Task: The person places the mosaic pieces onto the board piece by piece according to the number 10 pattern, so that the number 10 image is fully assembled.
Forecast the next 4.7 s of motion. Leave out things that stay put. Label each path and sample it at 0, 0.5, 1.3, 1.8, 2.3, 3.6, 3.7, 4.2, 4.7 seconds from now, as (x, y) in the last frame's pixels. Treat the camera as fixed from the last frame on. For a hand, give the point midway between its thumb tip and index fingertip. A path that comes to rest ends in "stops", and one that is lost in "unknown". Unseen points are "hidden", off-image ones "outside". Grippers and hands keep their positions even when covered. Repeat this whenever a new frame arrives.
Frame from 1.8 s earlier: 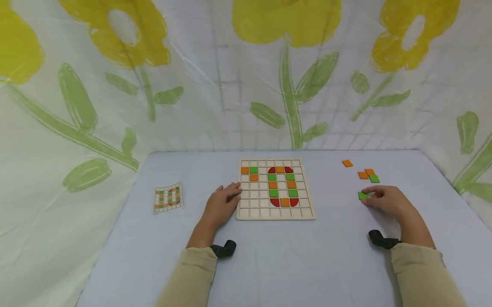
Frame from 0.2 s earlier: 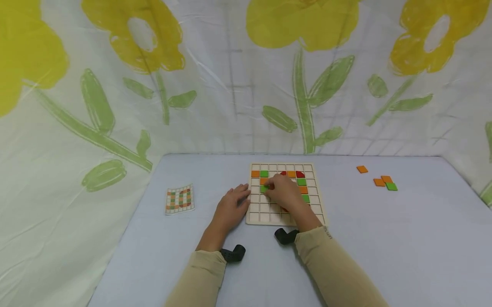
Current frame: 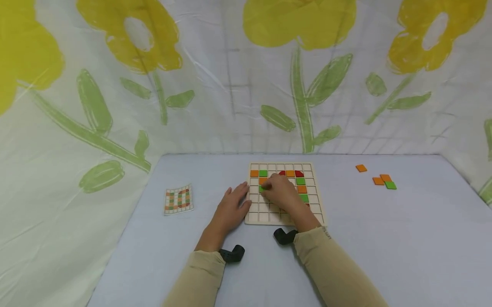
orange square tile: (361, 168) (361, 168) (361, 168) (362, 169) (351, 165) (266, 191) (265, 193) stops
right hand: (259, 190) (273, 182) (361, 167) (361, 170) (347, 166) (261, 192) (260, 193) (260, 196) (298, 175)

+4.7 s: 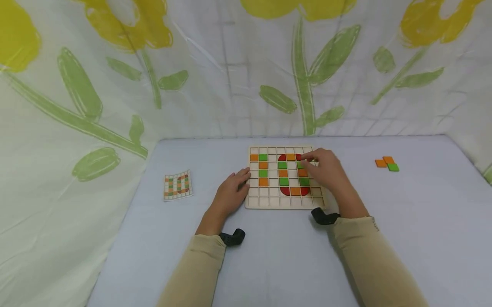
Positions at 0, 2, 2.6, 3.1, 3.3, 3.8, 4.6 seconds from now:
green square tile: (393, 167) (378, 161) (269, 186) (264, 190) stops
right hand: (299, 161) (366, 159) (267, 188) (259, 192) (260, 192) (265, 185) (371, 160)

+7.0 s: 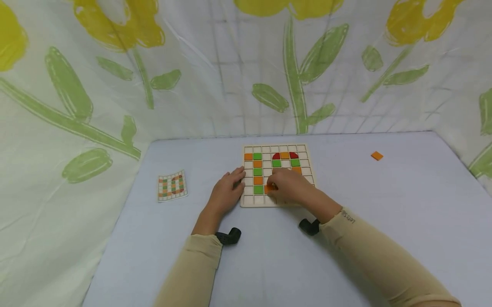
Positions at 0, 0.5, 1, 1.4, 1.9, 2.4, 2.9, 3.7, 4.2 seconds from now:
orange square tile: (377, 156) (377, 156) (379, 154) (380, 153) (374, 155) (290, 164) (248, 190) stops
right hand: (265, 191) (285, 171) (355, 148) (372, 156) (372, 156) (288, 167) (246, 193) (247, 191) unknown

